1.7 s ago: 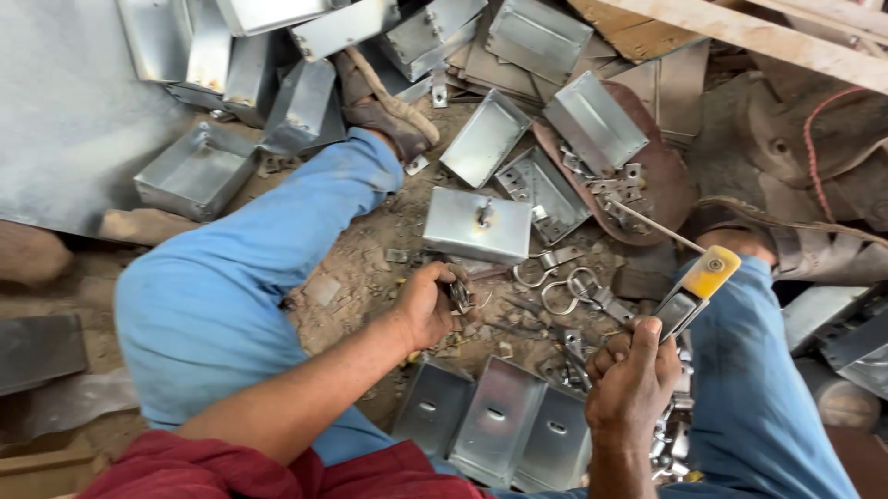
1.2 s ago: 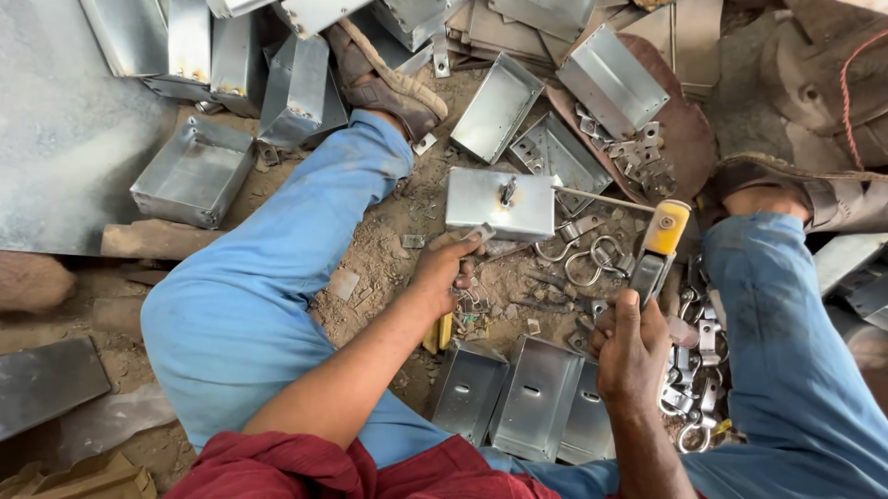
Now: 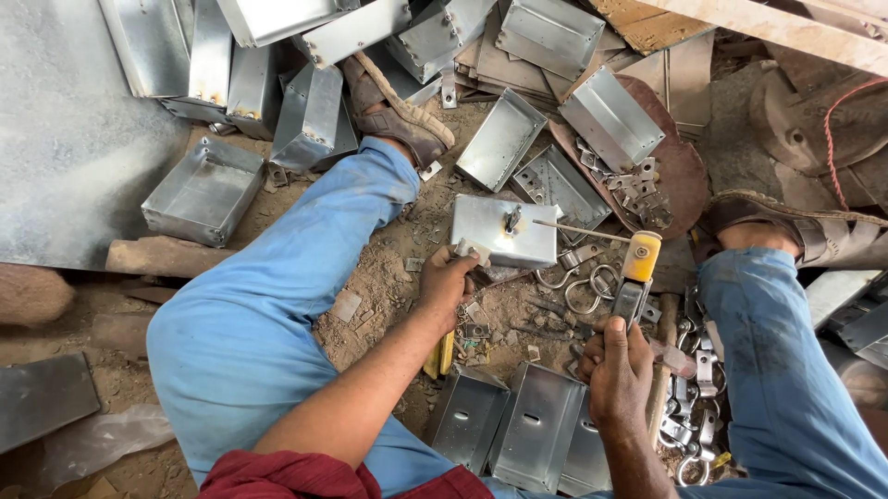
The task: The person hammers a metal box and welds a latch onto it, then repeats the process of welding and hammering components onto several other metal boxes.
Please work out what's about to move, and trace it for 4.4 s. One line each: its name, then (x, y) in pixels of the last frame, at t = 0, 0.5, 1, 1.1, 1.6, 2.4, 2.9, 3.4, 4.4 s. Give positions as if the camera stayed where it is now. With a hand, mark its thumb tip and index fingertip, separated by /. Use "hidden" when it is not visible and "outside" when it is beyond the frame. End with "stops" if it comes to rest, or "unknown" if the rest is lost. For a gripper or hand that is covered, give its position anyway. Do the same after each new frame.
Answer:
yellow and black welding electrode holder: (631, 294) (625, 294) (624, 296) (623, 296) (617, 295) (614, 294) (606, 294) (597, 293) (542, 271)
small metal tab with hole: (476, 255) (477, 257) (468, 253) (465, 253) (464, 262) (462, 249) (460, 246) (464, 253) (467, 251)
left hand: (475, 259)/(471, 256) (470, 256)/(470, 254) (456, 251)/(457, 250) (454, 249)/(453, 250) (452, 252)/(450, 258) (452, 247)/(449, 254) (458, 259)/(451, 252) (470, 269)/(469, 269) (472, 267)/(470, 277)
right hand: (619, 320)/(597, 329) (615, 319)/(594, 332) (614, 320)/(591, 335) (612, 321)/(591, 335) (609, 322)/(588, 336) (604, 321)/(585, 337) (598, 320)/(580, 337) (582, 327)/(569, 334) (522, 310)/(527, 304)

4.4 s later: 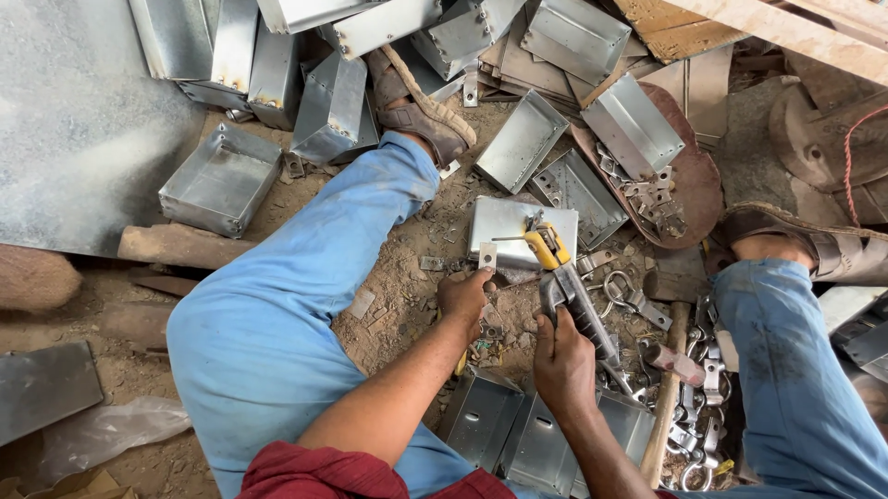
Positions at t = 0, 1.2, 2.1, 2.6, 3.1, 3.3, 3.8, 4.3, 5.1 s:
yellow and black welding electrode holder: (565, 281) (558, 277) (559, 276) (576, 271) (574, 283) (582, 300) (569, 298) (568, 295) (558, 286)
left hand: (489, 271)/(486, 282) (488, 270)/(485, 274) (486, 268)/(484, 279) (484, 269)/(484, 278) (489, 271)/(488, 279) (511, 301)/(514, 318) (555, 335)/(556, 339) (552, 333)/(557, 337) (548, 320)/(548, 325)
right hand: (543, 319)/(546, 313) (539, 314)/(542, 309) (541, 321)/(544, 315) (550, 312)/(556, 309) (552, 320)/(558, 316) (556, 338)/(563, 332) (549, 340)/(554, 331) (546, 341)/(557, 325) (540, 330)/(543, 329)

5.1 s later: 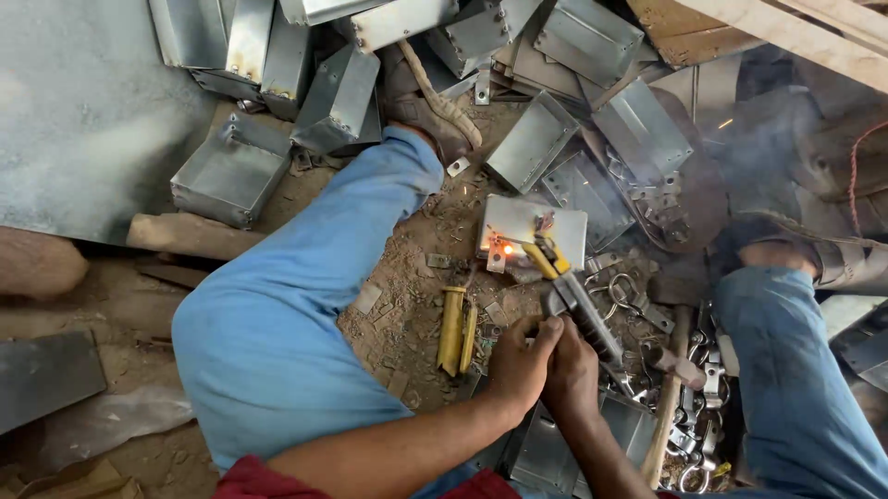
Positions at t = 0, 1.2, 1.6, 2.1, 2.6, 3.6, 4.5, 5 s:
yellow and black welding electrode holder: (566, 288) (545, 276) (544, 275) (581, 275) (709, 290) (773, 317) (677, 293) (669, 291)
small metal tab with hole: hidden hidden hidden hidden (554, 376) (607, 218) (580, 220) (587, 219)
left hand: (555, 322)/(555, 327) (540, 302)/(551, 325) (535, 307)/(547, 323) (541, 314)/(547, 323) (559, 369)/(562, 340) (600, 211)/(599, 206) (580, 215)/(580, 205) (586, 212)/(583, 201)
right hand: (546, 333)/(550, 331) (529, 322)/(533, 315) (531, 324)/(534, 316) (553, 311)/(554, 313) (672, 319)/(657, 326) (733, 333)/(714, 332) (645, 310)/(633, 318) (637, 309)/(629, 317)

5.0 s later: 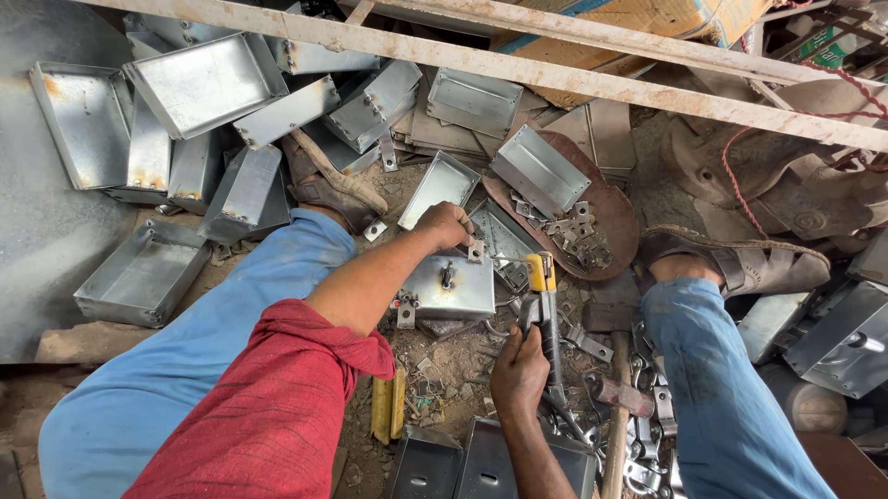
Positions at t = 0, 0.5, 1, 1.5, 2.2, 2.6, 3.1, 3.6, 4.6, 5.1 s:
yellow and black welding electrode holder: (542, 305) (539, 304) (537, 304) (533, 304) (531, 304) (531, 304) (531, 307) (549, 307) (506, 288) (508, 283)
left hand: (472, 244)/(469, 235) (472, 245)/(469, 242) (474, 247)/(468, 231) (474, 239)/(469, 228) (463, 235)/(468, 227) (458, 234)/(462, 229) (465, 237)/(464, 226) (458, 235)/(452, 228) (460, 428)/(481, 413) (472, 419)/(475, 417)
right hand: (517, 328)/(516, 337) (514, 328)/(512, 339) (513, 328)/(512, 339) (510, 331)/(512, 334) (508, 330)/(509, 336) (506, 332)/(508, 338) (510, 333)/(516, 328) (520, 329)/(520, 338) (493, 321)/(499, 310) (493, 320)/(502, 312)

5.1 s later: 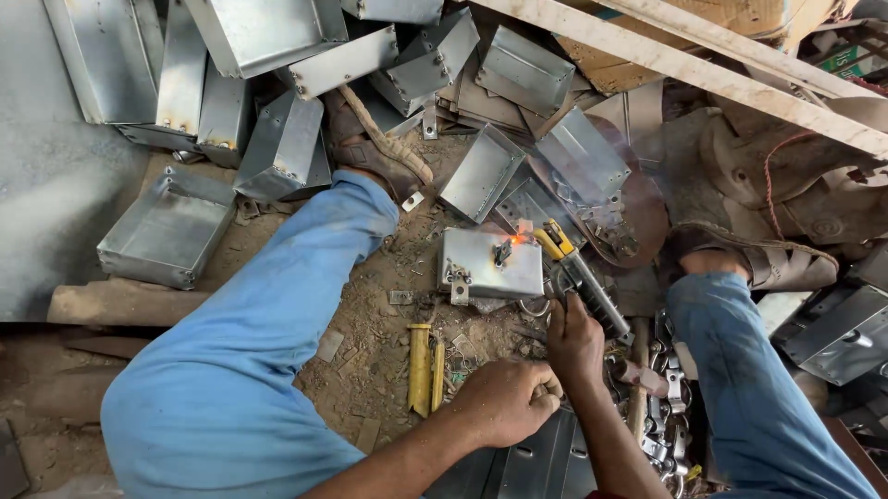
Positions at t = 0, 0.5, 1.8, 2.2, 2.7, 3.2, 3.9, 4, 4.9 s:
yellow and black welding electrode holder: (574, 269) (573, 270) (599, 284) (588, 292) stops
right hand: (556, 304)/(563, 297) (556, 302)/(560, 298) (571, 312)/(573, 316) (563, 317)/(566, 324) stops

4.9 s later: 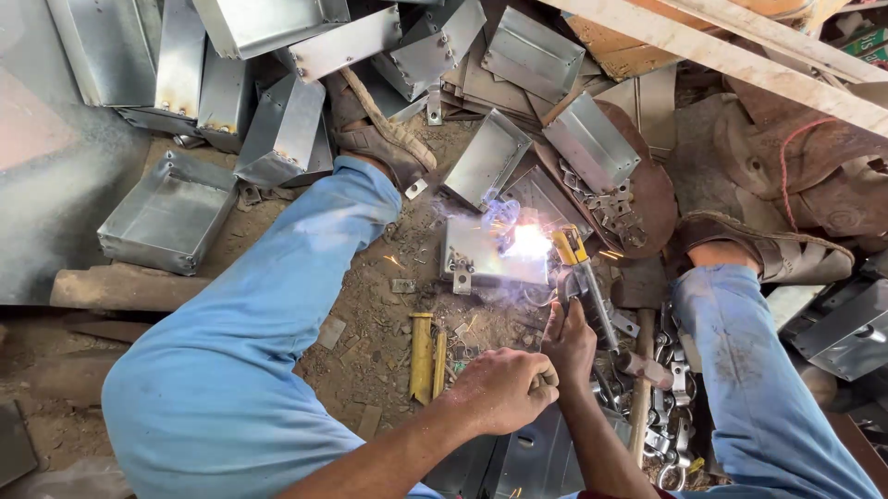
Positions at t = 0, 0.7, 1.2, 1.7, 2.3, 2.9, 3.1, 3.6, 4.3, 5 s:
yellow and black welding electrode holder: (580, 276) (583, 273) (656, 304) (621, 361) (607, 360) (624, 378) stops
steel box with latch pin: (495, 252) (495, 252) (495, 252) (495, 252) (495, 252) (495, 252) (495, 252) (495, 252) (484, 266) (482, 265)
small metal tab with hole: (462, 281) (462, 281) (462, 281) (462, 281) (462, 281) (462, 281) (462, 281) (462, 281) (470, 309) (469, 306)
small metal tab with hole: (528, 218) (528, 218) (528, 218) (528, 218) (528, 218) (528, 218) (528, 218) (528, 218) (499, 218) (497, 217)
left hand: (552, 395)/(547, 387) (550, 394)/(546, 388) (555, 401)/(550, 396) (640, 250)/(624, 208) (727, 289)/(700, 233) (571, 393)/(561, 383) (571, 390)/(567, 374) (485, 205)/(475, 202) (432, 261)/(428, 262) (441, 257)/(431, 277)
right hand: (555, 303)/(561, 311) (556, 301)/(563, 308) (636, 319)/(627, 323) (622, 352)/(623, 361) (606, 346)/(605, 353) (731, 363)/(727, 361) (717, 412)/(712, 395) (596, 405)/(593, 387) (589, 434)/(586, 405) (588, 444)/(586, 411)

